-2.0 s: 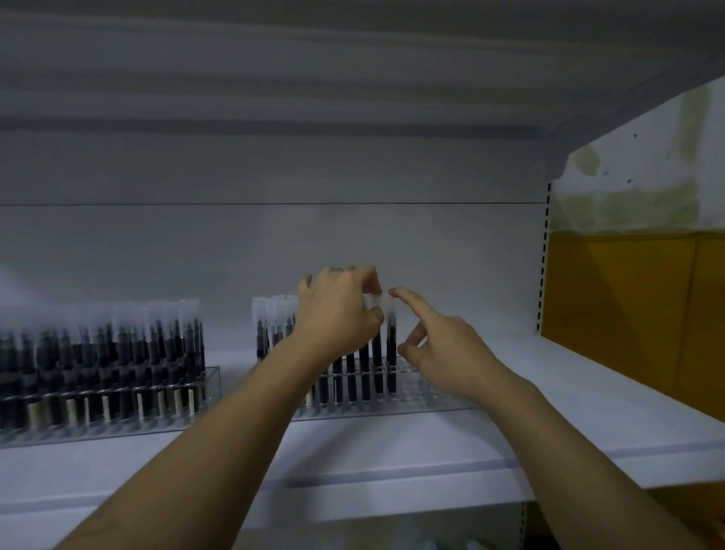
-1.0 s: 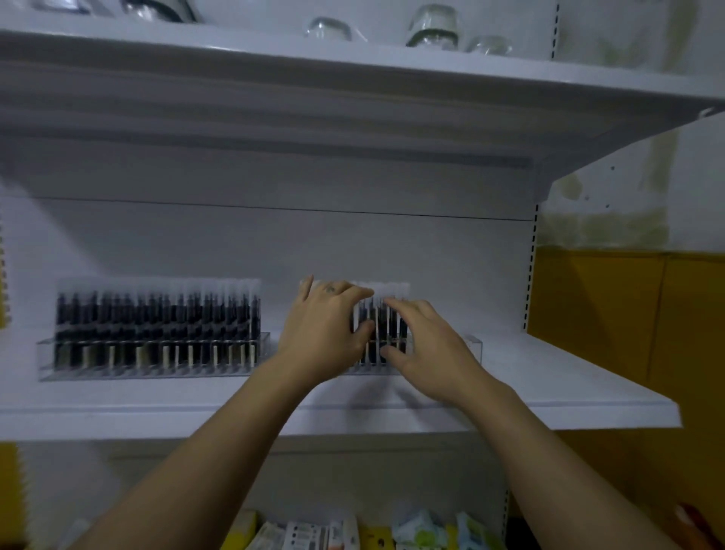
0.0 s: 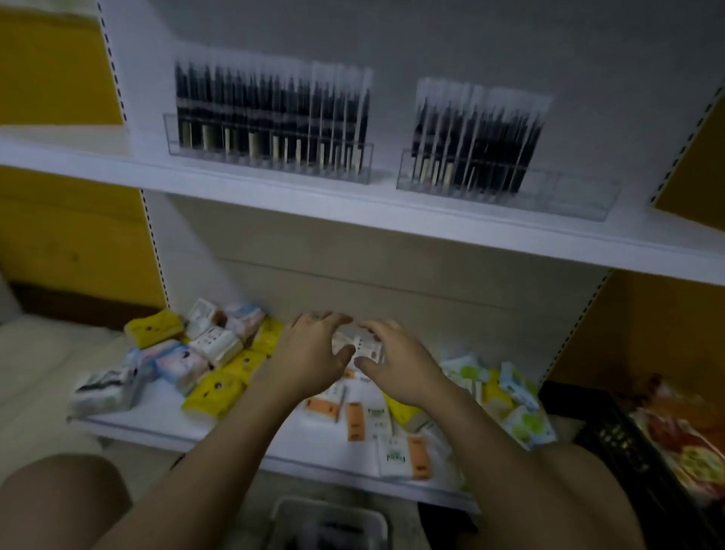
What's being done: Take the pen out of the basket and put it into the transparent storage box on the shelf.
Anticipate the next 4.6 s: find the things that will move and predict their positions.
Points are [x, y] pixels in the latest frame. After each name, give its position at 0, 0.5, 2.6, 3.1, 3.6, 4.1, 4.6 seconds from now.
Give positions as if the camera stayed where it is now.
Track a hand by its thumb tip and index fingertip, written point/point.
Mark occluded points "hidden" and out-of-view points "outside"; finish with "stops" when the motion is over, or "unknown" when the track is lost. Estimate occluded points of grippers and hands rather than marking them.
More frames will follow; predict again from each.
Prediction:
black pen with clear cap and pale label: hidden hidden hidden hidden [318, 521] [326, 462] [380, 333]
black pen with clear cap: hidden hidden hidden hidden [355, 511] [359, 460] [407, 346]
left hand: [356, 341]/[354, 312] [311, 449]/[306, 428] outside [302, 537]/[301, 534] [324, 485]/[325, 494] [344, 424]/[340, 425] [392, 311]/[392, 296]
right hand: [354, 352]/[356, 316] [338, 450]/[340, 421] outside [333, 549]/outside [342, 494]/[336, 504] [350, 422]/[342, 433] [404, 323]/[410, 312]

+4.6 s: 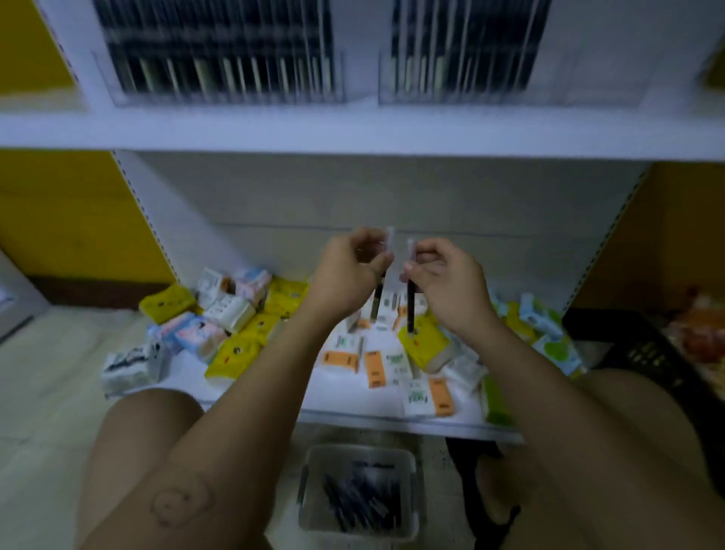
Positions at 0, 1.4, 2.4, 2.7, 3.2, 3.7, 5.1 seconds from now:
black pen with clear cap and pale label: [381, 278] outside [521, 34] stops
black pen with clear cap: [410, 288] outside [536, 34] stops
left hand: [387, 252]/[387, 236] outside outside outside [363, 172]/[360, 131] [334, 356]/[325, 330] [341, 494]/[339, 495]
right hand: [402, 264]/[407, 250] outside outside outside [383, 187]/[377, 134] [345, 365]/[344, 333] [349, 491]/[350, 493]

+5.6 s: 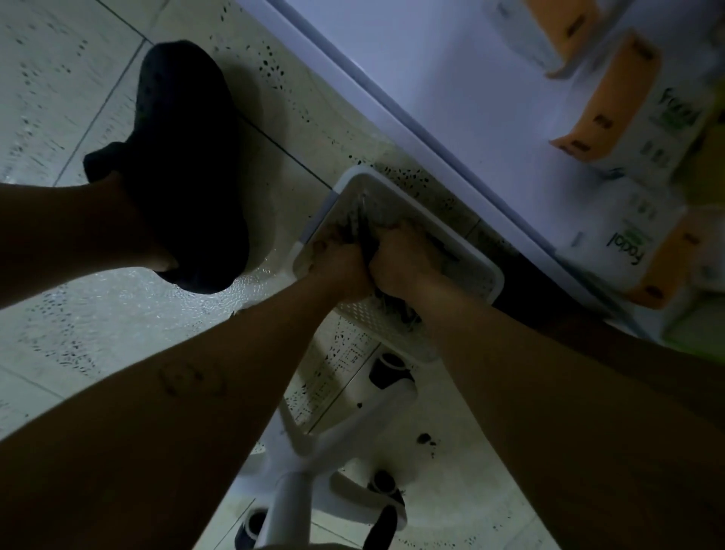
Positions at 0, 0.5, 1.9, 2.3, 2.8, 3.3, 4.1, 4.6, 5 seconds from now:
black pen with clear cap: hidden hidden [356, 263] [388, 267] outside hidden hidden hidden hidden
black pen with clear cap and pale label: hidden hidden [431, 312] [478, 319] outside hidden hidden hidden hidden
left hand: [378, 265]/[370, 237] [373, 253]/[370, 258] [386, 238]/[383, 232] [471, 265]/[450, 248] unknown
right hand: [364, 248]/[367, 243] [384, 256]/[401, 232] [417, 267]/[411, 260] [464, 267]/[481, 264] unknown

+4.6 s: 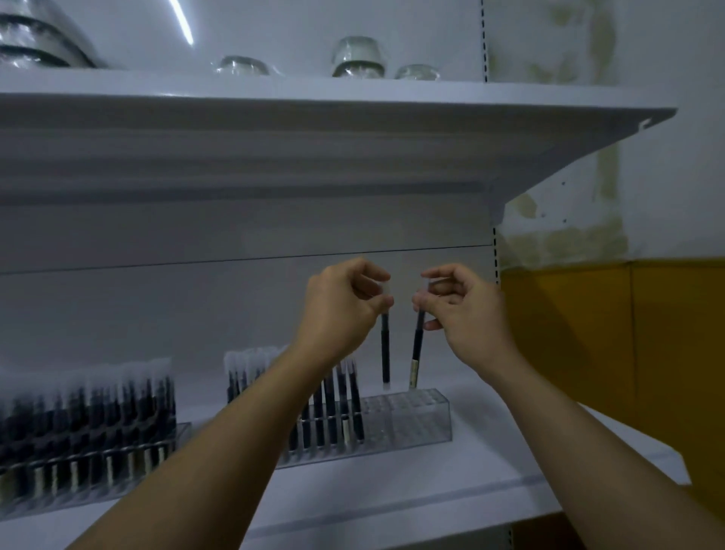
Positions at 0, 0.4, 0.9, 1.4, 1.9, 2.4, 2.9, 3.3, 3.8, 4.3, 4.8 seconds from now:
black pen with clear cap: [385, 333] [366, 348] [363, 350] [368, 383] stops
black pen with clear cap and pale label: [419, 337] [384, 346] [382, 352] [378, 381] stops
left hand: [393, 295]/[389, 279] [375, 311]/[371, 300] [370, 314]/[365, 303] [374, 336]/[370, 329] [354, 359]/[347, 318] [241, 512]/[240, 442] outside outside outside outside outside
right hand: [413, 293]/[422, 275] [382, 307]/[386, 293] [377, 320]/[382, 307] [384, 369]/[369, 326] [372, 378]/[372, 325] [238, 532]/[241, 445] outside outside outside outside outside

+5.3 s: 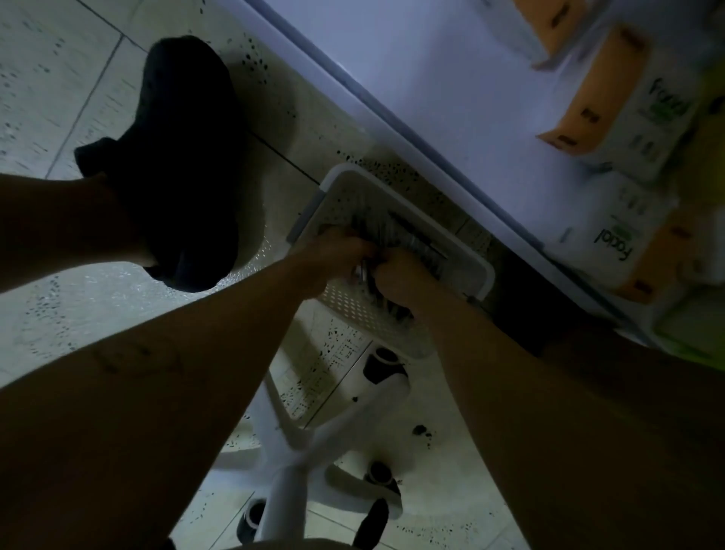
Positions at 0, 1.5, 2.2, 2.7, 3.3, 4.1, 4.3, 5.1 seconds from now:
black pen with clear cap and pale label: hidden [346, 255] [440, 296] hidden hidden hidden hidden hidden
black pen with clear cap and pale label: hidden [410, 290] [504, 317] hidden hidden hidden hidden hidden
left hand: [379, 251]/[377, 251] [384, 260]/[371, 217] [526, 314]/[545, 246] unknown
right hand: [380, 269]/[374, 276] [402, 287]/[417, 260] [524, 298]/[565, 245] unknown

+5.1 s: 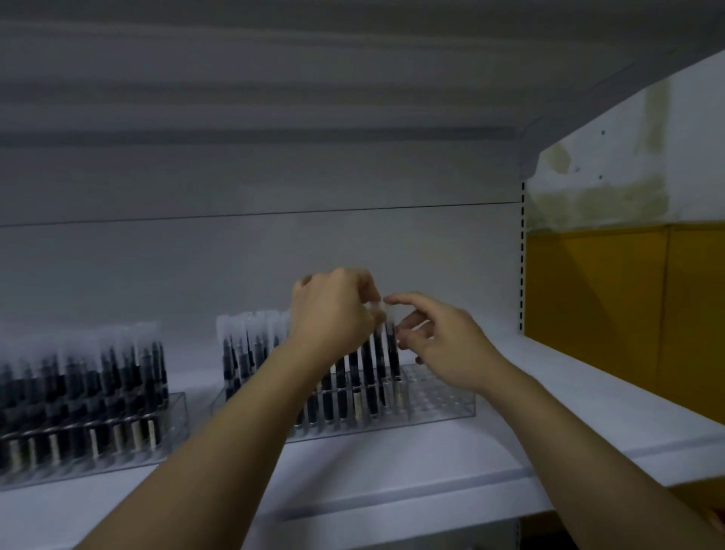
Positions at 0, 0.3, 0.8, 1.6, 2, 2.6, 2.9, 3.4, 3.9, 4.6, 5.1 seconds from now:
left hand: [387, 301]/[378, 291] [384, 311]/[378, 294] [368, 350]/[357, 295] outside outside outside outside outside outside outside outside
right hand: [399, 327]/[381, 297] [401, 345]/[380, 297] [389, 362]/[393, 286] outside outside outside outside outside outside outside outside

